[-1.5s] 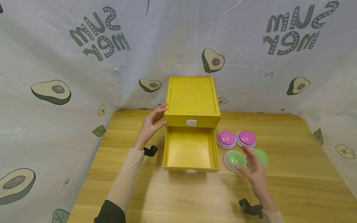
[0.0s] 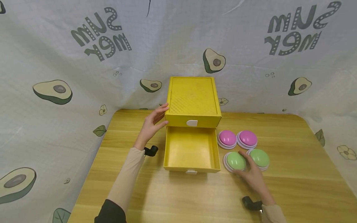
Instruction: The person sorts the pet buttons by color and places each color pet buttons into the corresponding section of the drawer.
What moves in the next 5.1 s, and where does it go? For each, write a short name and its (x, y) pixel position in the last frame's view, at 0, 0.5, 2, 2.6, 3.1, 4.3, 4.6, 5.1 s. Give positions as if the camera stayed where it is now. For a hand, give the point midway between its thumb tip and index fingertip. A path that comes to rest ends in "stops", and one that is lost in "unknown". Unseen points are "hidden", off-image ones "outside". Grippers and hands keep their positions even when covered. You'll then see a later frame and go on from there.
green pet button: (235, 162) (242, 156) (205, 151) (191, 151) (183, 151) (177, 156) stops
right hand: (244, 161) (253, 155) (215, 150) (198, 150) (190, 150) (185, 152) (185, 152) (197, 150)

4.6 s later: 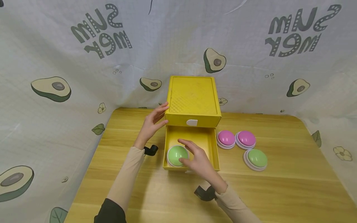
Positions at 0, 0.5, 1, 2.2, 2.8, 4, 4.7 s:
right hand: (185, 151) (197, 150) (222, 147) (262, 152) (268, 154) (267, 158) (268, 158)

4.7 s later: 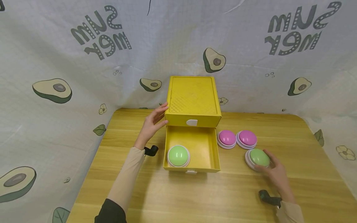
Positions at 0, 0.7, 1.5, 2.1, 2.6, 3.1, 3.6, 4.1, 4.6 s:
green pet button: (258, 159) (260, 154) (247, 149) (231, 149) (220, 148) (214, 147) (208, 149) (205, 151) (205, 153)
right hand: (269, 158) (272, 152) (258, 150) (242, 148) (231, 147) (224, 146) (217, 148) (213, 150) (212, 153)

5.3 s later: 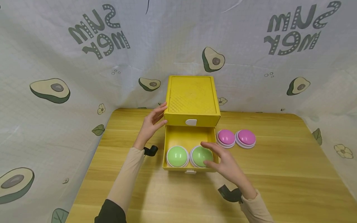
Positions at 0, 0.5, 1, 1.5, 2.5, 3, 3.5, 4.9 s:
yellow drawer with white handle: (191, 150) (191, 150) (191, 150) (191, 150) (191, 150) (191, 148) (190, 141) (190, 133)
right hand: (209, 153) (211, 151) (214, 160) (205, 178) (200, 181) (201, 175) (198, 163) (196, 140)

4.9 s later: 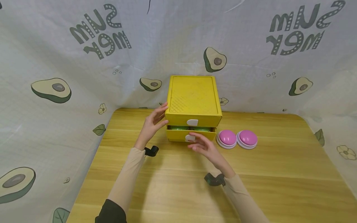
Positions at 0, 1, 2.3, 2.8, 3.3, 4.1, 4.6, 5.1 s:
right hand: (197, 141) (197, 137) (200, 141) (199, 145) (197, 144) (196, 144) (196, 148) (196, 157)

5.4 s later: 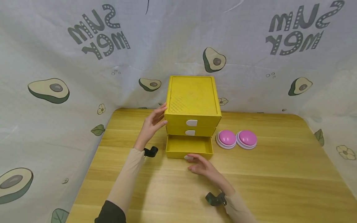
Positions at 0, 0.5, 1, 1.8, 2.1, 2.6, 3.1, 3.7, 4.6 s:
right hand: (196, 163) (197, 169) (198, 175) (197, 178) (204, 177) (228, 159) (236, 151) (238, 143) (236, 138)

